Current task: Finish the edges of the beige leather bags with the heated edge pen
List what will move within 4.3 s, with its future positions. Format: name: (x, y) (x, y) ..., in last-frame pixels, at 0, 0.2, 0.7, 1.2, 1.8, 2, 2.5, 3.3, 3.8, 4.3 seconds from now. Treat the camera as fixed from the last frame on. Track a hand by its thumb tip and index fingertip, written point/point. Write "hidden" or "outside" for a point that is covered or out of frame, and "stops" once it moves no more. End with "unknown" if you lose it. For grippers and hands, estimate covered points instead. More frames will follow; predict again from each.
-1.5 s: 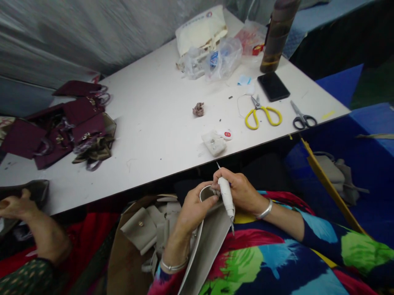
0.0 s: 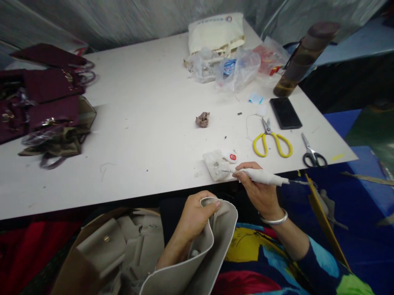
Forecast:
white heated edge pen: (261, 176) (256, 176) (256, 178) (259, 180) (251, 187) (246, 186) (264, 177) (253, 173) (229, 185) (224, 185)
beige leather bag: (197, 258) (198, 255) (199, 259) (204, 263) (213, 262) (215, 260) (191, 255) (180, 268) (182, 271) (185, 273)
left hand: (202, 202)/(200, 204) (202, 202)/(199, 204) (205, 205)/(201, 206) (209, 208)/(205, 210) (216, 214)/(210, 217) (217, 216)/(211, 218) (193, 204)/(187, 204) (183, 209)/(180, 208) (185, 211)/(182, 208) (186, 211)/(183, 208)
right hand: (218, 171)/(219, 171) (214, 172)/(215, 172) (211, 173)/(213, 172) (218, 182)/(218, 187) (214, 193)/(219, 201) (211, 193)/(219, 202) (222, 170)/(221, 173) (210, 171)/(212, 172) (191, 194)/(194, 199) (189, 194)/(192, 199)

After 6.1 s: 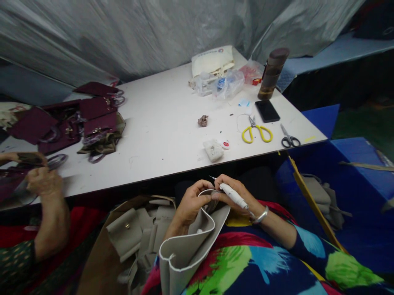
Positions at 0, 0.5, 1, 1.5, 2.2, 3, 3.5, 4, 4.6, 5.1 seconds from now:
white heated edge pen: (233, 195) (237, 198) (232, 195) (226, 194) (225, 193) (225, 191) (240, 191) (243, 192) (225, 211) (230, 198)
beige leather bag: (194, 244) (186, 240) (187, 217) (185, 217) (187, 205) (187, 203) (167, 211) (170, 265) (191, 247) (196, 235)
left hand: (197, 196)/(194, 189) (159, 189)/(171, 184) unknown
right hand: (192, 197)/(201, 192) (195, 195)/(203, 194) (193, 195)/(200, 194) (189, 192)/(196, 193) (191, 193)/(196, 192) (191, 187)/(196, 187) (200, 180)/(203, 179) (198, 187)/(201, 175) (189, 202)/(188, 195) (193, 194)/(195, 186)

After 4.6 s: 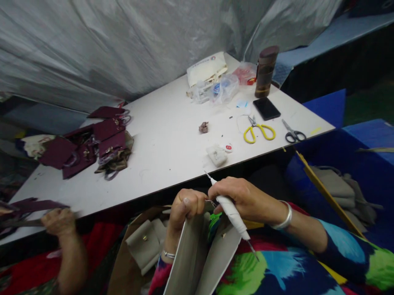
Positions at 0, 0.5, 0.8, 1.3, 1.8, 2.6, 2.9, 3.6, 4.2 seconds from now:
white heated edge pen: (232, 215) (237, 201) (238, 197) (234, 191) (246, 155) (229, 149) (224, 147) (228, 150) (225, 151)
beige leather bag: (202, 254) (205, 242) (208, 234) (217, 219) (219, 198) (213, 191) (212, 192) (214, 196) (216, 196)
right hand: (196, 208)/(194, 201) (199, 200)/(200, 192) (200, 191)/(203, 186) (201, 184)/(205, 182) (215, 153)/(214, 155) (203, 153)/(205, 154) (200, 153)/(203, 154) (205, 158)/(208, 166) (204, 160)/(211, 167)

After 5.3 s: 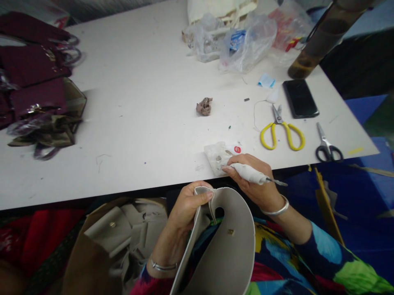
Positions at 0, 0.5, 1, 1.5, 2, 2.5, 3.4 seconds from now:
white heated edge pen: (249, 174) (259, 174) (252, 177) (258, 219) (264, 230) (288, 261) outside
beige leather bag: (219, 244) (220, 245) (222, 254) (224, 263) outside outside outside
right hand: (207, 168)/(210, 168) (215, 176)/(215, 185) (210, 178)/(209, 183) (207, 212)/(204, 208) (209, 223)/(211, 213) (215, 249)/(222, 239) (243, 279)/(248, 281)

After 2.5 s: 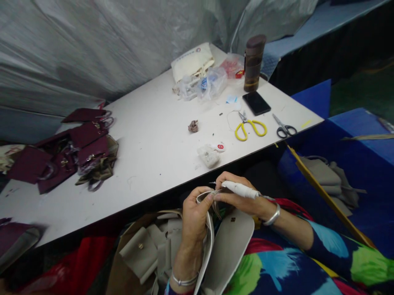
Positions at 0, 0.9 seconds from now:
white heated edge pen: (240, 190) (271, 215)
beige leather bag: (223, 241) (234, 266)
left hand: (198, 193)/(193, 192) (215, 210)/(207, 200)
right hand: (196, 194)/(201, 190) (215, 207)/(217, 206)

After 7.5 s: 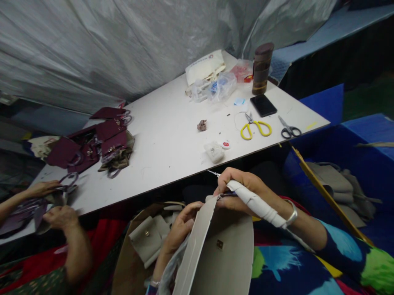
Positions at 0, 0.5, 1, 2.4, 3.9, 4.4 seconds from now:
white heated edge pen: (255, 203) (244, 206) (231, 185) (222, 142) (221, 148) (230, 142)
beige leather bag with wrapped handle: (215, 250) (206, 238) (207, 219) (205, 186) (206, 192) (205, 185)
left hand: (175, 219)/(180, 204) (195, 209)/(200, 191) (198, 187)/(199, 180) (196, 169)/(196, 174) stops
right hand: (197, 205)/(203, 194) (197, 199)/(202, 194) (197, 182)/(200, 179) (199, 148)/(201, 149) (198, 157)/(203, 163) (211, 148)/(208, 151)

